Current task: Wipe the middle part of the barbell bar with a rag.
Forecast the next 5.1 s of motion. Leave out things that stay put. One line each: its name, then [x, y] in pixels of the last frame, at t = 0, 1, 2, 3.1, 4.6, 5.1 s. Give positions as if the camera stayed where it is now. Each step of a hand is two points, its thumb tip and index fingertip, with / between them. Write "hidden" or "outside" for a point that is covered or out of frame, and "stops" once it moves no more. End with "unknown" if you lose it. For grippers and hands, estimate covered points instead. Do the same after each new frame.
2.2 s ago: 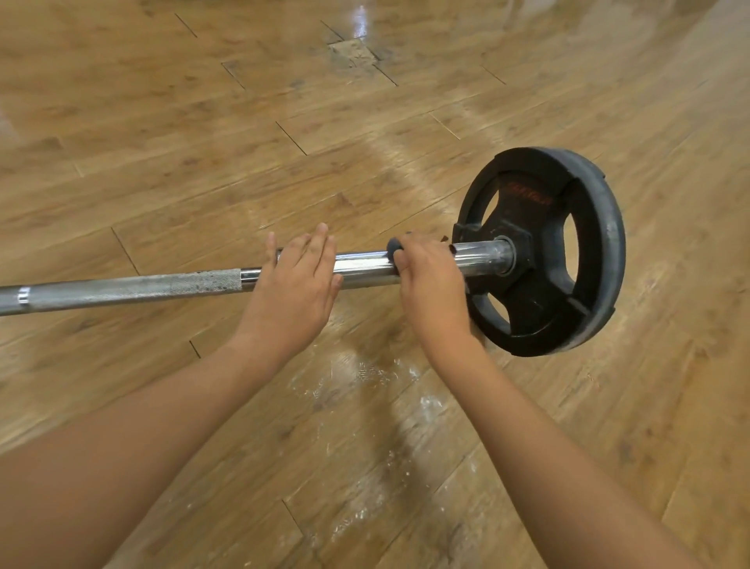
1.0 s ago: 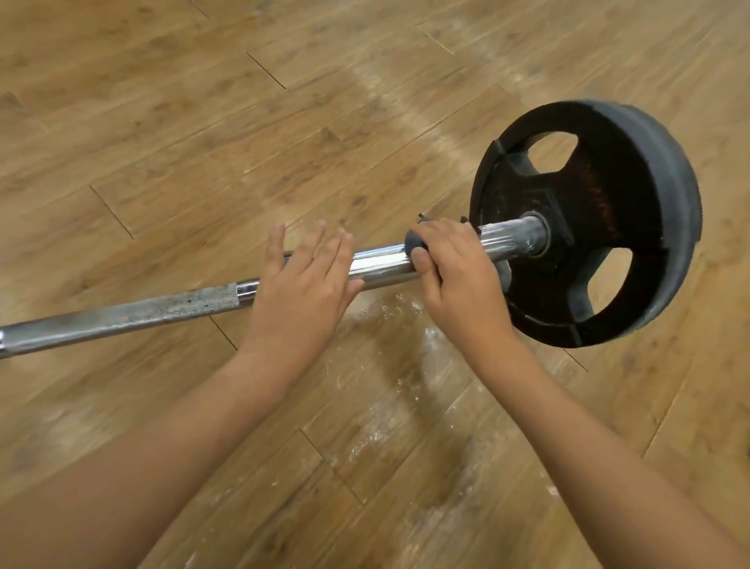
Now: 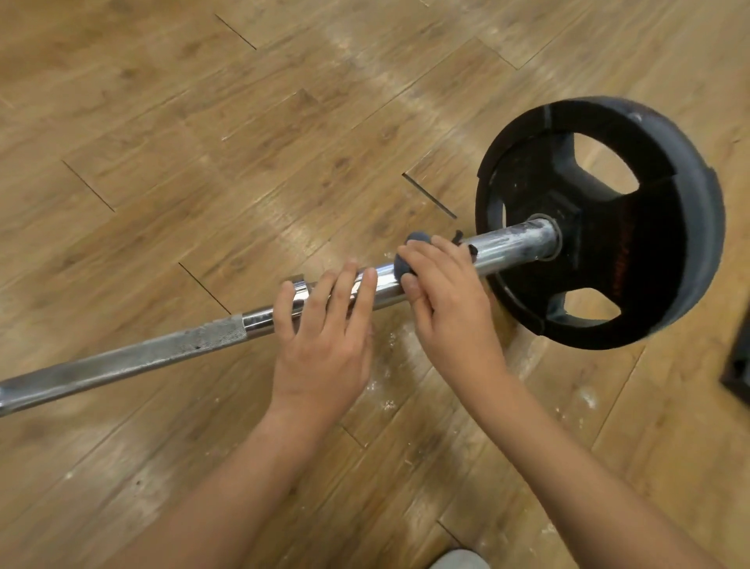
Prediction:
dark grey and purple rag: [422, 252] [428, 281] [465, 195] [422, 170] [366, 113] [364, 95]
chrome barbell with black plate: [396, 282] [401, 304] [397, 232] [382, 197] [343, 132] [337, 109]
left hand: [361, 318]/[357, 270] [374, 355]/[376, 305] [359, 265]/[344, 222] [360, 253]/[343, 183] [321, 207]/[311, 118] [320, 180]/[302, 91]
right hand: [413, 274]/[406, 254] [424, 299]/[416, 279] [455, 191]/[442, 196] [418, 172]/[407, 169] [364, 123]/[353, 123] [365, 100]/[354, 104]

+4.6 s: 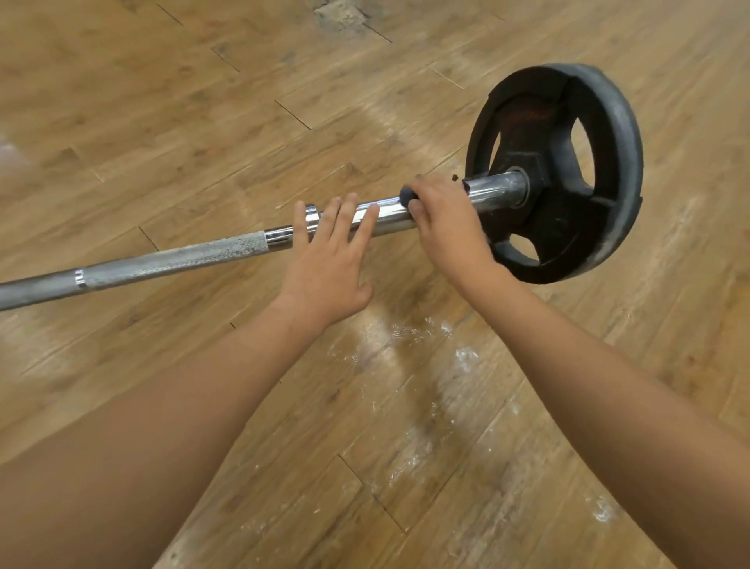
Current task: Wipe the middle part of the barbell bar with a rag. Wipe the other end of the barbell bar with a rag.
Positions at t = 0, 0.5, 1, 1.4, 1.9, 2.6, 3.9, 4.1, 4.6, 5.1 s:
dark grey and purple rag: [417, 194] [414, 177] [461, 151] [452, 158] [442, 185] [470, 229] [499, 293] [489, 298] [460, 314] [429, 292]
chrome barbell with black plate: [398, 214] [392, 193] [397, 180] [398, 183] [403, 206] [426, 255] [470, 325] stops
left hand: [370, 277]/[367, 199] [371, 251]/[359, 175] [377, 226]/[357, 163] [377, 237]/[358, 166] [384, 273]/[364, 199] [404, 315]/[393, 241] [473, 300]/[444, 244] [482, 297]/[454, 238] [429, 271]/[439, 230] [421, 275]/[390, 214]
right hand: [415, 203]/[404, 202] [415, 182]/[405, 184] [461, 156]/[449, 157] [452, 158]/[439, 156] [444, 185]/[432, 187] [472, 226]/[457, 228] [527, 272]/[509, 249] [525, 281]/[493, 257] [477, 321]/[463, 262] [444, 305]/[449, 218]

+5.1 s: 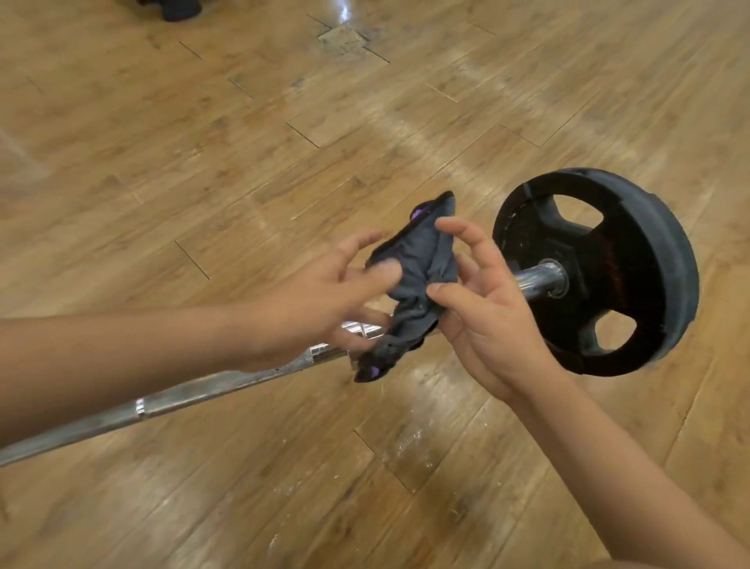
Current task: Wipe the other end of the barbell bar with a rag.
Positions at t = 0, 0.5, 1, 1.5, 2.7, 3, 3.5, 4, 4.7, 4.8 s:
dark grey and purple rag: [412, 282] [413, 308] [581, 401] outside outside outside outside hidden outside outside
left hand: [403, 269]/[383, 224] [391, 264]/[387, 199] [554, 429]/[599, 361] outside outside outside outside unknown
right hand: [423, 291]/[425, 227] [426, 322]/[433, 233] [604, 423]/[653, 346] outside outside outside outside unknown

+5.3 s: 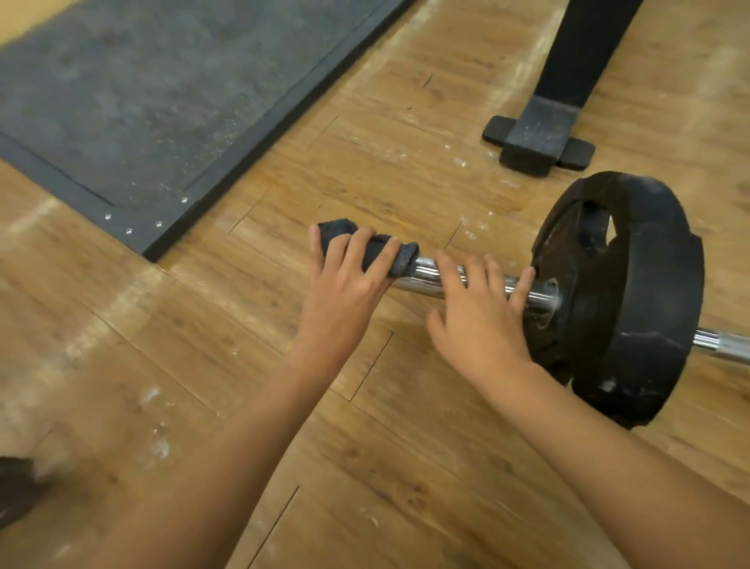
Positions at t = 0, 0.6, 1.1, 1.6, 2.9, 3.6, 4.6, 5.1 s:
dark grey and purple rag: [368, 249] [362, 247] [373, 251] [354, 241] [363, 242] [384, 244] [385, 211] [412, 183]
chrome barbell with black plate: [568, 302] [569, 307] [573, 305] [568, 307] [573, 303] [561, 303] [564, 260] [565, 234]
left hand: [380, 270]/[385, 240] [366, 268]/[371, 231] [389, 269]/[387, 236] [373, 254]/[368, 225] [385, 256]/[382, 224] [397, 259]/[397, 228] [392, 228]/[391, 196] [414, 202]/[421, 172]
right hand: [432, 304]/[441, 246] [434, 317]/[446, 250] [437, 319]/[446, 250] [437, 318]/[447, 249] [457, 300]/[463, 223] [590, 270]/[564, 216] [588, 201]/[594, 137] [580, 188]/[581, 131]

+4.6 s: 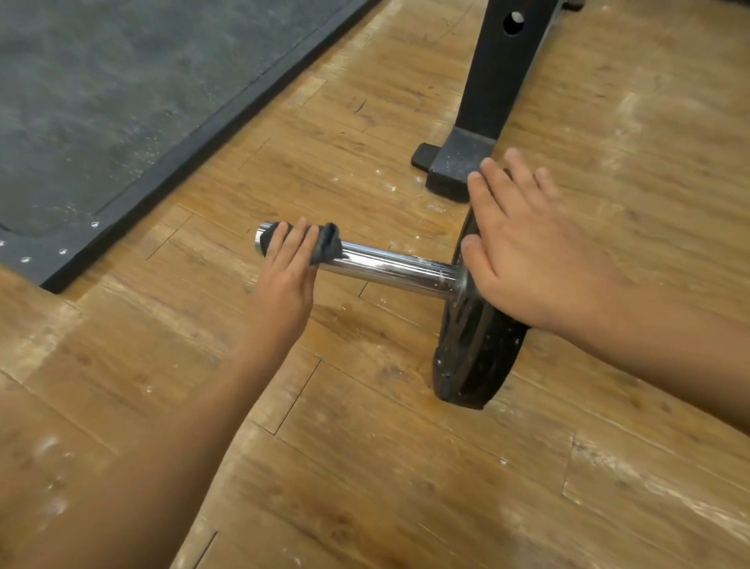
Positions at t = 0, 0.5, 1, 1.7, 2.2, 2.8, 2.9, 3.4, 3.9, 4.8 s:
dark grey and purple rag: [301, 242] [329, 213] [320, 201] [308, 196] [347, 215] [316, 231] [314, 236] [307, 262] [286, 296] [278, 309]
chrome barbell with black plate: [471, 287] [474, 261] [475, 253] [474, 258] [472, 260] [474, 285] [474, 290] [477, 318] [474, 345] [471, 357]
left hand: [309, 258]/[308, 227] [332, 233]/[339, 203] [325, 224]/[328, 193] [327, 208]/[326, 183] [350, 232]/[354, 202] [328, 247]/[331, 226] [327, 254]/[327, 231] [317, 278]/[322, 252] [302, 319]/[308, 282] [307, 328]/[310, 303]
right hand: [468, 243]/[476, 182] [466, 229]/[470, 175] [473, 200]/[466, 168] [469, 209]/[462, 178] [467, 219]/[463, 186] [463, 288]/[456, 230] [468, 266]/[464, 214] [458, 316]/[457, 253] [451, 398]/[439, 335] [469, 388]/[454, 318]

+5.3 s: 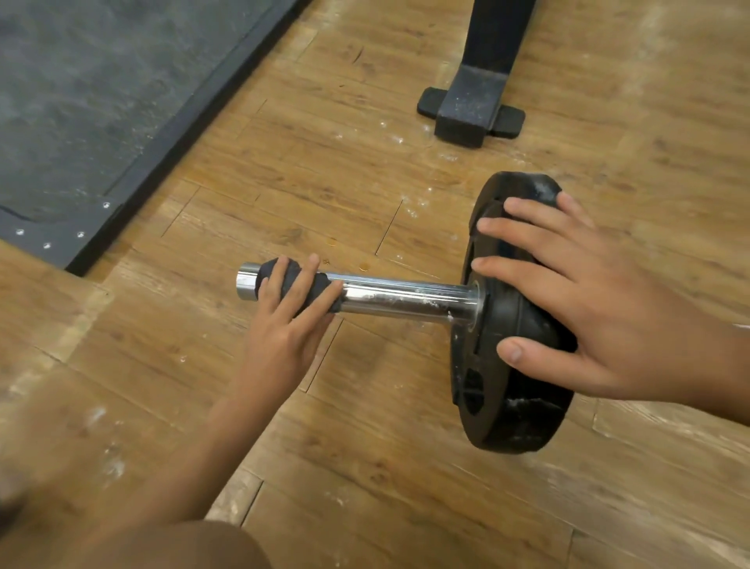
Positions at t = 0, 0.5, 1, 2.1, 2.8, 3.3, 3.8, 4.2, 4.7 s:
dark grey and purple rag: [300, 285] [271, 275] [283, 301] [320, 311] [383, 287] [341, 292] [365, 291] [376, 285] [406, 262]
chrome barbell with black plate: [495, 307] [500, 315] [498, 336] [511, 354] [509, 317] [512, 321] [510, 320] [512, 319] [511, 293]
left hand: [330, 307]/[335, 280] [302, 280]/[295, 258] [314, 310]/[312, 289] [347, 339]/[353, 303] [410, 311]/[408, 271] [376, 295]/[360, 265] [390, 299]/[377, 268] [403, 284]/[393, 260] [434, 270]/[425, 240]
right hand: [495, 331]/[479, 261] [494, 347]/[479, 272] [489, 397]/[475, 313] [507, 406]/[479, 315] [512, 291]/[456, 223] [507, 294]/[457, 240] [524, 297]/[512, 200] [514, 303]/[500, 201] [506, 217]/[508, 159]

